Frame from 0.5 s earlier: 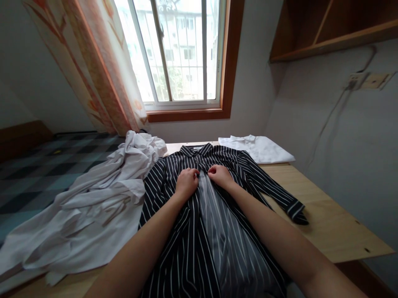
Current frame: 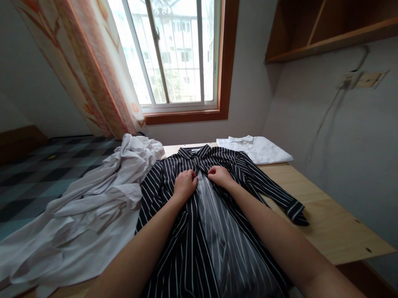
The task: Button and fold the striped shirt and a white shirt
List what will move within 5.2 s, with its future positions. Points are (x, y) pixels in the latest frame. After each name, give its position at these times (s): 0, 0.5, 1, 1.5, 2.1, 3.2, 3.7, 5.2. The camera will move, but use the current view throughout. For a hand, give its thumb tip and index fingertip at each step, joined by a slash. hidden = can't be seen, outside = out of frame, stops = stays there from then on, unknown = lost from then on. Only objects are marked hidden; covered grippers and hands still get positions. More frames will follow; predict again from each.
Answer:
right hand: (210, 176)/(207, 176) (207, 178)/(207, 176) (204, 169)/(204, 171) (203, 174)/(201, 176) (201, 178)/(201, 176) (199, 175)/(200, 178) stops

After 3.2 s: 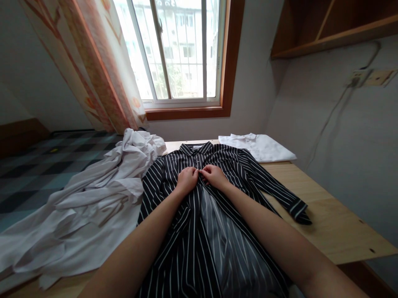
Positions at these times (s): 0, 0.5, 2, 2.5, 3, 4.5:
left hand: (196, 170)/(198, 174) (199, 172)/(199, 176) (198, 172)/(201, 173) (194, 174)/(198, 170) (201, 173)/(202, 170) (198, 166)/(199, 160)
right hand: (200, 171)/(201, 174) (202, 171)/(202, 175) (202, 170)/(202, 175) (207, 169)/(203, 170) (208, 176)/(207, 170) (211, 166)/(206, 162)

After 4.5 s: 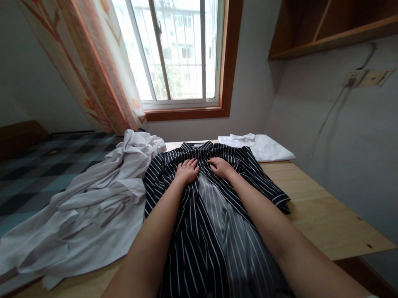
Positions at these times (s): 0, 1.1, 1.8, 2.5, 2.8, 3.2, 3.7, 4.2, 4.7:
left hand: (198, 167)/(198, 160) (206, 191)/(207, 183) (189, 185)/(186, 183) (190, 177)/(187, 178) (193, 176)/(188, 176) (193, 176)/(189, 177) (204, 176)/(200, 180) stops
right hand: (210, 166)/(206, 162) (208, 175)/(204, 172) (211, 178)/(209, 177) (206, 176)/(204, 174) (207, 177)/(204, 175) (206, 176)/(205, 175) (207, 175)/(205, 173) (205, 177)/(203, 175) (205, 179)/(204, 176)

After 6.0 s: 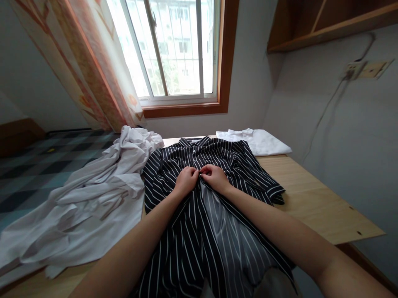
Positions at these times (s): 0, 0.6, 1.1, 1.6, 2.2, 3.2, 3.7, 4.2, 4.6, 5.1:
black shirt with white stripes: (208, 195) (208, 195) (208, 196) (208, 196) (207, 195) (206, 186) stops
left hand: (197, 170)/(198, 175) (198, 170)/(198, 175) (198, 171)/(199, 175) (199, 173)/(199, 176) (198, 177)/(201, 169) (195, 164)/(197, 159) (197, 163)/(195, 163) (186, 177)/(189, 174) (192, 170)/(192, 168) (194, 175)/(192, 174)
right hand: (202, 175)/(200, 173) (202, 175)/(202, 175) (201, 171)/(202, 176) (202, 170)/(202, 176) (210, 174)/(206, 168) (204, 164)/(202, 158) (204, 160)/(201, 160) (206, 171)/(205, 168) (211, 171)/(208, 171) (204, 169)/(203, 170)

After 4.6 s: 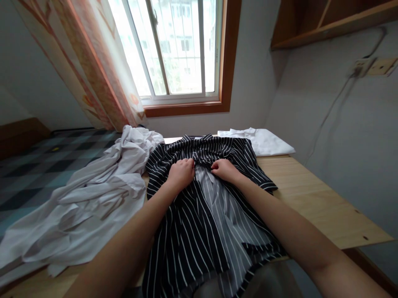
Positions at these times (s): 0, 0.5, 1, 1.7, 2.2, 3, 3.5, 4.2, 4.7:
left hand: (193, 170)/(193, 168) (195, 174)/(193, 173) (198, 171)/(194, 174) (201, 171)/(199, 176) (200, 171)/(200, 176) (201, 171)/(201, 176) (201, 172)/(202, 176) (199, 169)/(201, 176) (199, 170)/(200, 177)
right hand: (212, 171)/(209, 170) (205, 169)/(204, 170) (206, 172)/(205, 170) (205, 171)/(205, 169) (204, 172)/(203, 171) (204, 172)/(203, 170) (203, 174)/(202, 171) (202, 173)/(201, 172) (199, 171)/(204, 176)

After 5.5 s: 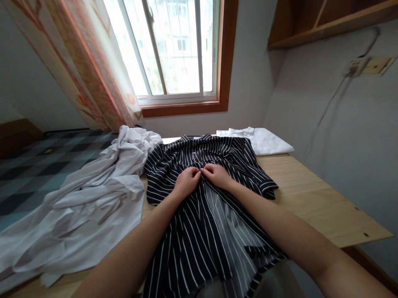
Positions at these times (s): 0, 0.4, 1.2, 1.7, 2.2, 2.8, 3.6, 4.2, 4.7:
black shirt with white stripes: (207, 186) (207, 187) (206, 185) (204, 176) (204, 175) (204, 177) stops
left hand: (200, 172)/(199, 178) (199, 172)/(200, 177) (204, 194)/(201, 175) (192, 176)/(195, 165) (193, 171)/(195, 173) (197, 176)/(192, 176) (204, 174)/(199, 181) (203, 178)/(201, 181) (203, 178)/(200, 180)
right hand: (202, 171)/(205, 177) (202, 169)/(205, 176) (212, 168)/(210, 172) (212, 175)/(205, 169) (209, 168)/(205, 166) (211, 173)/(210, 174) (205, 174)/(205, 174) stops

